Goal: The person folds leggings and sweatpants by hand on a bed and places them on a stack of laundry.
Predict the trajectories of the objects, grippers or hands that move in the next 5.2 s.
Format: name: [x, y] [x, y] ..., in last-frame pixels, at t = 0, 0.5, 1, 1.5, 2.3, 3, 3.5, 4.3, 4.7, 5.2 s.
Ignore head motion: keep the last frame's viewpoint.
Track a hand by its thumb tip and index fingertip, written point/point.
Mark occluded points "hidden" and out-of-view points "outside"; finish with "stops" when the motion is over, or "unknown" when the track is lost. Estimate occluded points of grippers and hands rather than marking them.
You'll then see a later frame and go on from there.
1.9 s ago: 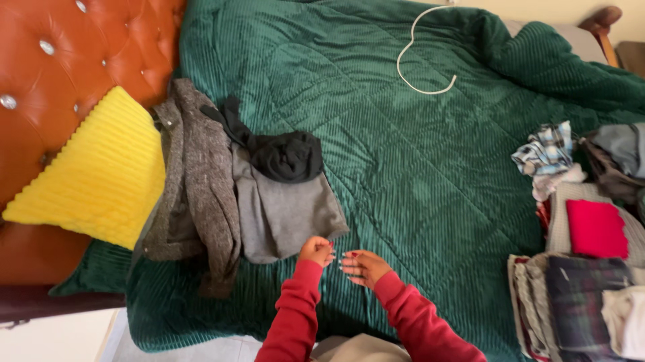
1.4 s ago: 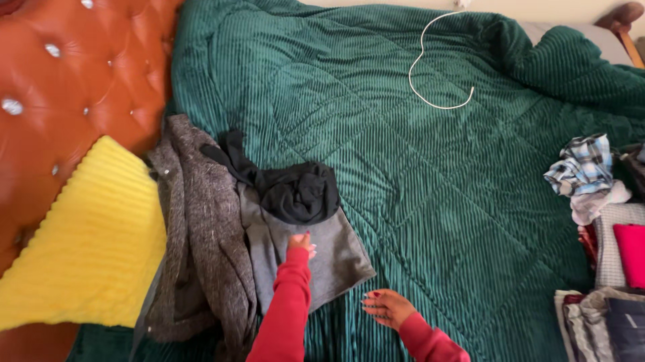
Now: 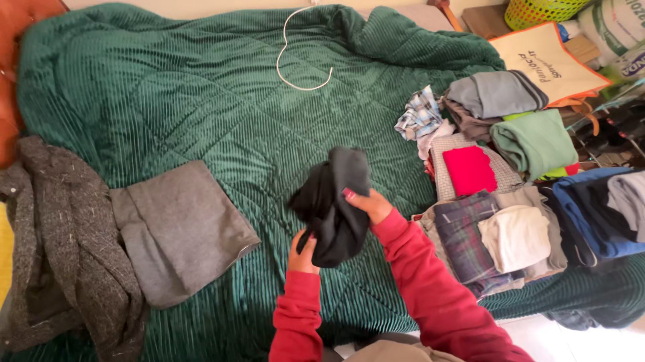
black ribbed garment: [332, 208] [364, 208] [349, 229] [326, 244] [351, 228] [334, 213] [335, 230] [366, 254] [378, 257] [345, 249]
left hand: [312, 239]/[309, 229] [334, 229]/[321, 216] [321, 209]/[324, 198] [289, 205]/[289, 203] [353, 222]/[344, 172] [267, 214]/[234, 172] [234, 198]/[235, 192] [305, 257]/[309, 246] [323, 256]/[323, 252] [290, 209]/[300, 200]
right hand: [349, 199]/[341, 190] [373, 218]/[372, 197] [372, 247]/[360, 221] [372, 238]/[357, 226] [375, 261]/[387, 242] [452, 177]/[451, 166] [400, 181]/[389, 183] [456, 218]/[438, 214] [485, 227]/[464, 222] [414, 198]/[403, 204]

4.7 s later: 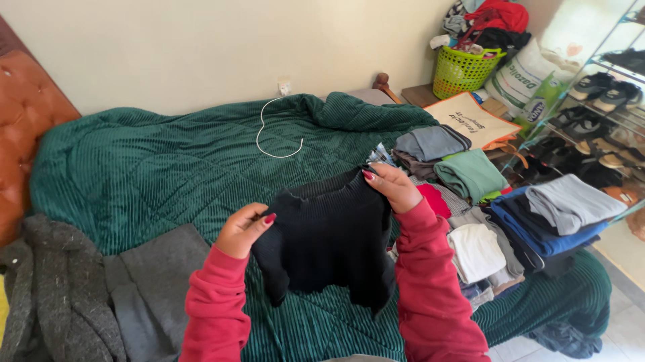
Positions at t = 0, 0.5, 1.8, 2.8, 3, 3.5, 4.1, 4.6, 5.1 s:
black ribbed garment: [326, 236] [308, 247] [290, 251] [291, 251] [290, 253] [304, 240] [299, 234] [304, 227] [308, 225]
left hand: [273, 220]/[274, 220] [251, 202]/[260, 198] [264, 206]/[268, 200] [273, 216]/[281, 212] [266, 213]/[269, 207] [266, 247]/[262, 240] [272, 249]/[268, 245] [275, 242]/[275, 237] [256, 221]/[256, 217]
right hand: [371, 178]/[359, 179] [340, 184]/[336, 192] [302, 200]/[307, 190] [306, 254]/[291, 223] [297, 222]/[291, 222] [299, 199]/[290, 196] [311, 192]/[301, 187] [315, 184]/[307, 181] [340, 181]/[332, 183]

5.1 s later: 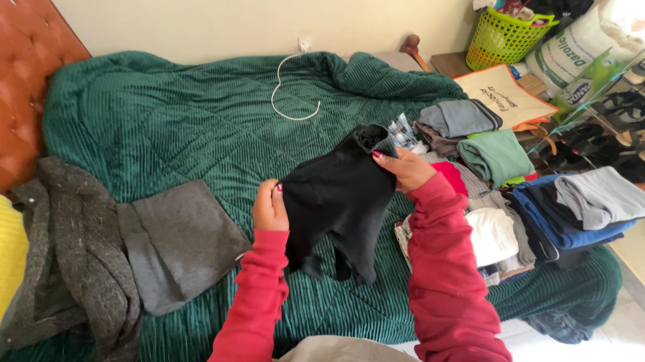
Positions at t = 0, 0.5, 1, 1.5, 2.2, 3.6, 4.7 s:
black ribbed garment: [336, 199] [324, 198] [315, 182] [295, 87] [292, 207] [290, 196] [262, 185]
left hand: [280, 189]/[281, 185] [289, 190]/[282, 184] [265, 199]/[263, 192] [248, 96]/[247, 92] [259, 233]/[265, 226] [258, 214]/[249, 221] [201, 177]/[197, 173]
right hand: [377, 157]/[366, 158] [371, 154]/[357, 157] [353, 138]/[339, 142] [336, 68]/[329, 68] [332, 236]/[314, 230] [265, 192]/[263, 195] [226, 168]/[220, 169]

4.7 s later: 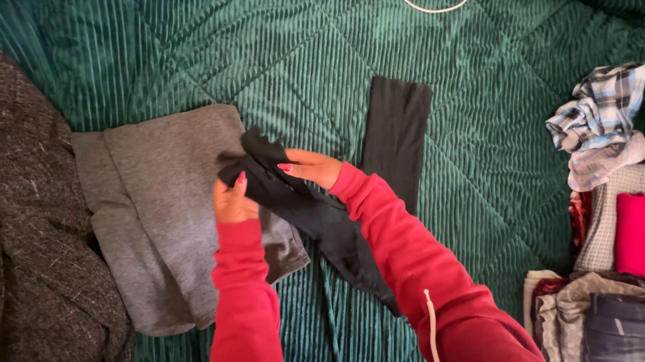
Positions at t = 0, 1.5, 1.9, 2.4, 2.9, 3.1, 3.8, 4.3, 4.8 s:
black ribbed garment: [353, 226] [345, 207] [343, 205] [369, 218] [368, 217] [366, 221] [379, 238] [424, 221] [398, 205]
left hand: [241, 177]/[234, 164] [246, 126]/[242, 119] [244, 120]/[238, 112] [250, 119]/[240, 106] [252, 125]/[233, 110] [245, 134]/[227, 121] [250, 139]/[245, 116] [467, 155]/[467, 151] [426, 117]/[425, 109]
right hand: [292, 170]/[278, 160] [323, 159]/[322, 165] [320, 163]/[317, 168] [355, 206]/[360, 203] [365, 229]/[377, 212] [360, 234]/[377, 216] [356, 251]/[373, 232] [363, 273]/[358, 253] [363, 284]/[359, 263]

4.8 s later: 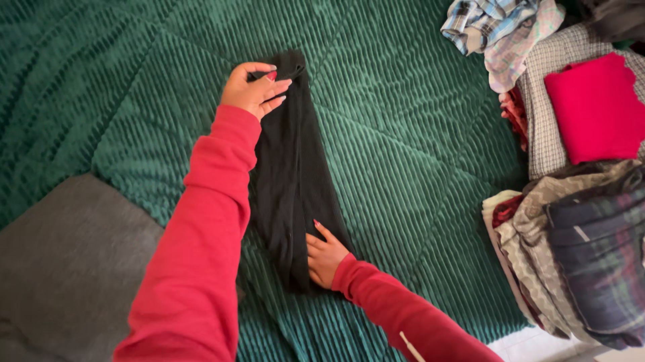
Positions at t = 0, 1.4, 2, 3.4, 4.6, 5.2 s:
black ribbed garment: [292, 181] [301, 175] [301, 160] [309, 206] [296, 148] [288, 135]
left hand: [269, 77]/[267, 68] [274, 225]/[284, 204] [285, 224]/[288, 213] [275, 250]/[299, 235] [275, 152]/[255, 151] [283, 131]/[264, 110]
right hand: [306, 271]/[295, 252] [368, 230]/[351, 216] [348, 211]/[333, 203] [364, 247]/[343, 233] [321, 139]/[334, 143] [290, 139]/[292, 112]

